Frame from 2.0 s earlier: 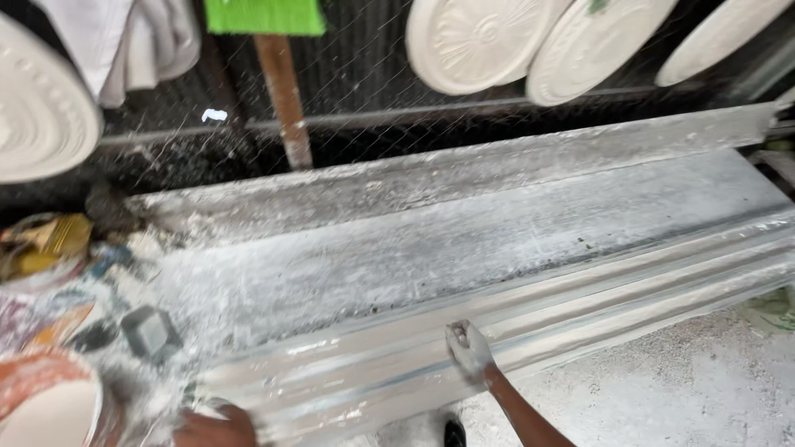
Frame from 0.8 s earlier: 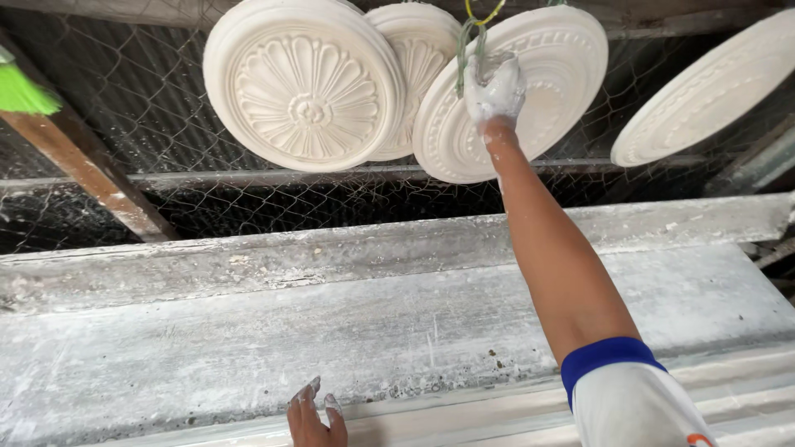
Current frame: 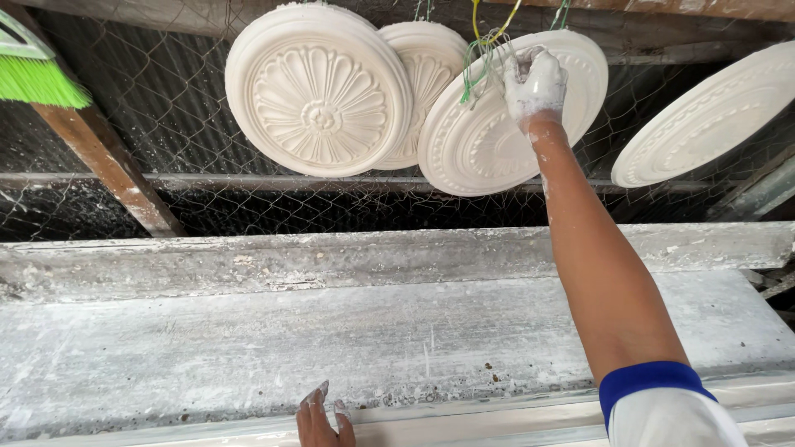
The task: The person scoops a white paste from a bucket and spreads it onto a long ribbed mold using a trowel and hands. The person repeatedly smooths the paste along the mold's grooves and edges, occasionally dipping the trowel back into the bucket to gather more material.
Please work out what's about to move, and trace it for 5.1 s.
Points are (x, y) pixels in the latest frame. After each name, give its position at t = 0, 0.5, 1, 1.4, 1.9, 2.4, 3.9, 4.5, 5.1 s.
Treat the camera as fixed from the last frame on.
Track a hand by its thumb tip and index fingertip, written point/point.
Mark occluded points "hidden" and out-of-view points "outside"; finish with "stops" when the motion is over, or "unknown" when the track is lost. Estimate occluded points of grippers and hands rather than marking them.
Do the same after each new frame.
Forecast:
bunch of grey-green string loops: (502, 60) (534, 17) (529, 41) (520, 97) (472, 190) (323, 397) outside outside outside
left hand: (335, 409)/(320, 389) (350, 412)/(332, 389) (351, 421)/(331, 396) (350, 419)/(331, 395) (346, 426)/(329, 399) (322, 437)/(303, 411) outside outside outside
right hand: (508, 61)/(517, 64) (539, 12)/(541, 15) (550, 26)/(550, 24) (523, 102)/(526, 100) (471, 187)/(470, 182) (336, 397)/(334, 393) (83, 431)/(96, 423) outside outside

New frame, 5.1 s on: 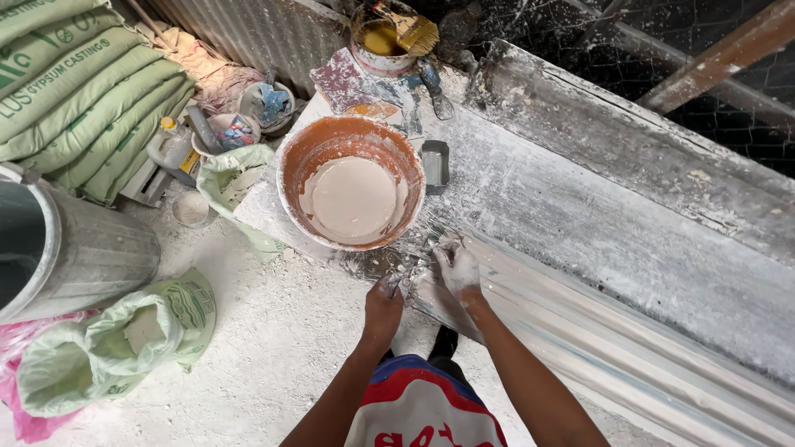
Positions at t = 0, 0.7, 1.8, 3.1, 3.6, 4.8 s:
bunch of grey-green string loops: (402, 276) (432, 289) (386, 287) hidden hidden hidden
left hand: (402, 290)/(404, 276) (431, 303)/(439, 290) (387, 291)/(385, 280) (405, 292)/(421, 285) (408, 292)/(421, 284) (419, 251)/(412, 244)
right hand: (437, 252)/(441, 251) (450, 289)/(444, 280) (402, 292)/(402, 276) (439, 308)/(434, 294) (455, 312)/(449, 301) (454, 275)/(454, 257)

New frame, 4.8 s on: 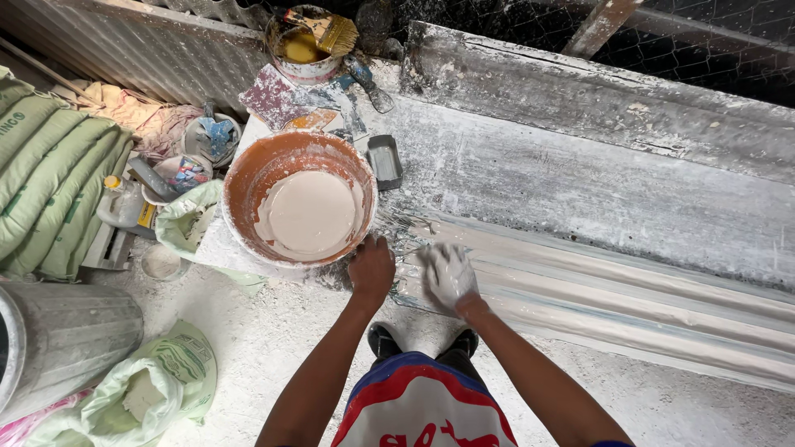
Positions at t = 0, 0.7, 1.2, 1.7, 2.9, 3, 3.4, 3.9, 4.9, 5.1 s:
left hand: (391, 254)/(382, 249) (394, 255)/(397, 240) (386, 248)/(379, 233) (375, 252)/(365, 241) (390, 256)/(404, 248) (391, 255)/(407, 248) (403, 262)/(406, 263) (407, 258)/(403, 260) (417, 254)/(415, 235) (405, 232)/(402, 224)
right hand: (431, 268)/(427, 251) (420, 257)/(425, 249) (400, 262)/(398, 235) (392, 255)/(395, 244) (423, 263)/(426, 256) (425, 263)/(426, 258) (436, 269)/(437, 258) (460, 273)/(458, 270) (452, 274)/(441, 265) (435, 249)/(432, 231)

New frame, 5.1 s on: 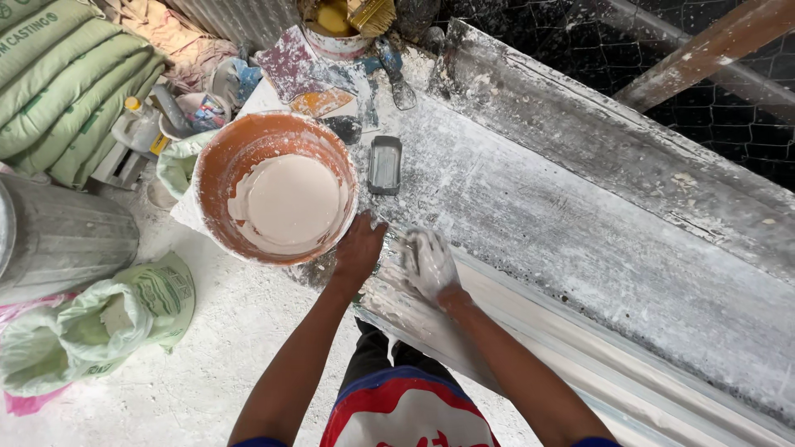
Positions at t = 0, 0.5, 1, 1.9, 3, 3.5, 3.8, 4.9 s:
left hand: (383, 234)/(384, 224) (378, 223)/(371, 208) (363, 219)/(355, 211) (374, 223)/(391, 211) (394, 237)/(397, 233) (399, 244)/(405, 241) (389, 242)/(396, 236) (396, 244)/(408, 234)
right hand: (409, 260)/(410, 241) (393, 243)/(394, 212) (368, 225)/(376, 218) (410, 252)/(416, 236) (475, 294)/(491, 271) (449, 270)/(448, 264) (444, 271)/(442, 259) (428, 267)/(433, 252)

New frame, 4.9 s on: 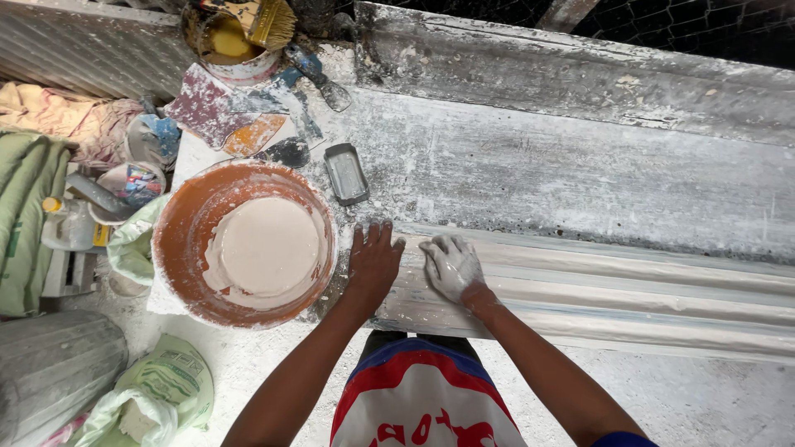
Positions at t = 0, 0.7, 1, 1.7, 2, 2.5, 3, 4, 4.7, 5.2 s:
orange plastic bucket of plaster: (245, 243) (245, 243) (245, 243) (245, 243) (245, 243) (245, 243) (245, 243) (245, 243) (288, 245) (297, 244)
left hand: (392, 255)/(398, 241) (435, 261)/(438, 251) (428, 256)/(434, 245) (384, 258)/(386, 247) (384, 257)/(390, 242) (370, 305)/(381, 286) (372, 309)/(381, 293) (411, 387)/(406, 360) (214, 297)/(172, 282) (206, 272)/(171, 255)
right hand: (429, 262)/(427, 247) (468, 266)/(459, 236) (463, 264)/(460, 249) (397, 265)/(399, 246) (408, 268)/(407, 244) (387, 291)/(396, 253) (462, 302)/(491, 270) (599, 317)/(608, 297) (309, 264)/(301, 246) (302, 275)/(304, 258)

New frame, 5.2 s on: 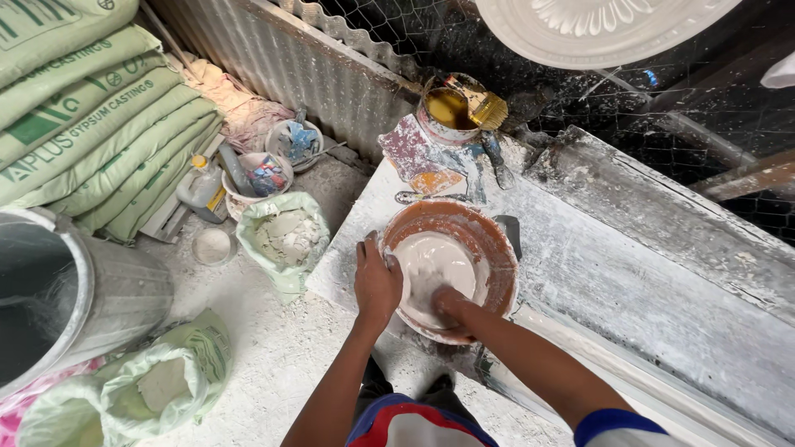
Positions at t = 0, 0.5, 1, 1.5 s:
right hand: (412, 295)/(415, 282) (424, 289)/(428, 281) (426, 281)/(429, 273) (439, 278)/(441, 270)

